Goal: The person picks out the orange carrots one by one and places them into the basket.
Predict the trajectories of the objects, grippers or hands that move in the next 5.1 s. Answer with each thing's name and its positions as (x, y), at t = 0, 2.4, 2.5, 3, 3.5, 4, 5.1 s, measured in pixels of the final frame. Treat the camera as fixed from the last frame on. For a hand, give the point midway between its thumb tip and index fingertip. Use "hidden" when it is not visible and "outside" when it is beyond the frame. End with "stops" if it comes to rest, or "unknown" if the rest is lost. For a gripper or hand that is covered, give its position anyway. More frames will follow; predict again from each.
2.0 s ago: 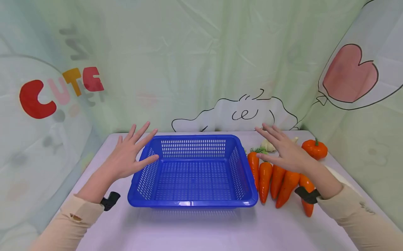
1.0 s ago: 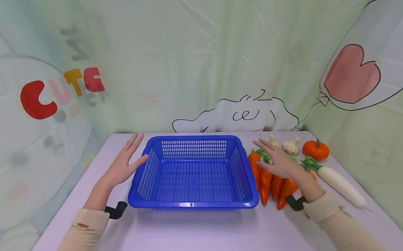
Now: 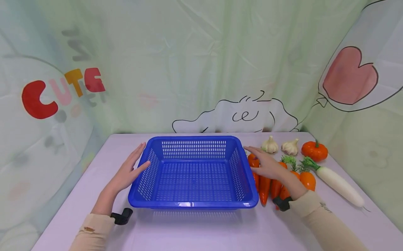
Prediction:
orange carrot with green top: hidden hidden hidden (257, 173) (263, 166) (258, 161) (223, 156)
right hand: (256, 157) (249, 170) (250, 168) (258, 161) (266, 154) (261, 148) (227, 143)

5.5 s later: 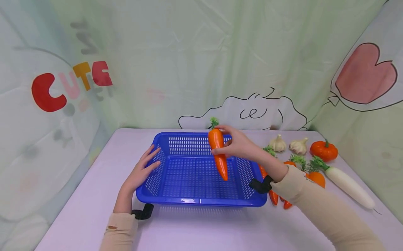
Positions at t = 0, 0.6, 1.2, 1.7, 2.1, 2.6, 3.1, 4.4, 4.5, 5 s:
orange carrot with green top: (219, 152) (204, 153) (188, 160) (179, 164) (175, 169) (168, 177) stops
right hand: (223, 139) (209, 141) (193, 149) (184, 154) (180, 160) (174, 169) (174, 171) (191, 157) (194, 156) (216, 157)

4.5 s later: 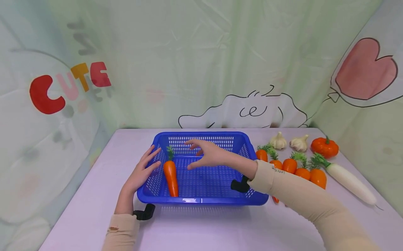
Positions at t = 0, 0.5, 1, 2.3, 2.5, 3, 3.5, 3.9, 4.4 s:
right hand: (195, 155) (216, 156) (243, 161) (274, 153) (274, 152) (269, 154) (263, 157) stops

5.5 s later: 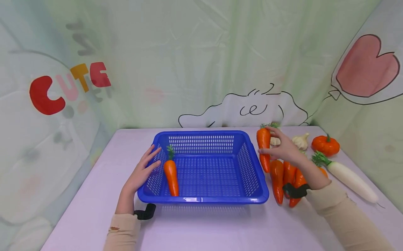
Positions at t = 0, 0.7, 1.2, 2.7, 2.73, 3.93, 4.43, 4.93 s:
orange carrot with green top: (264, 148) (248, 138) (226, 141) (185, 161) (185, 161) (183, 171) (182, 174) (183, 174)
right hand: (271, 137) (254, 127) (232, 131) (190, 153) (189, 153) (187, 164) (188, 166) (190, 157)

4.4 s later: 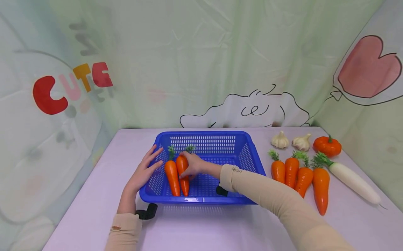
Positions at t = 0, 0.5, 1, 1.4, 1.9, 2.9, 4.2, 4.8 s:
right hand: (189, 166) (191, 158) (197, 150) (214, 145) (239, 144) (292, 153) (322, 167) (325, 175)

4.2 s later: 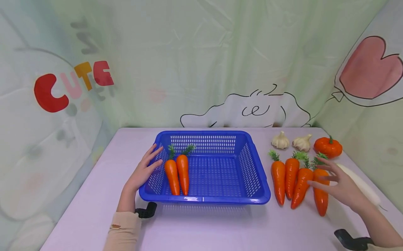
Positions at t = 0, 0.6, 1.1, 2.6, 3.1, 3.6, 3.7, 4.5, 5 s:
orange carrot with green top: (321, 191) (321, 191) (320, 191) (319, 182) (308, 172) (291, 165) (286, 162) (242, 156) (225, 153)
right hand: (322, 168) (326, 175) (326, 179) (327, 170) (316, 159) (296, 149) (291, 148) (249, 143) (231, 141)

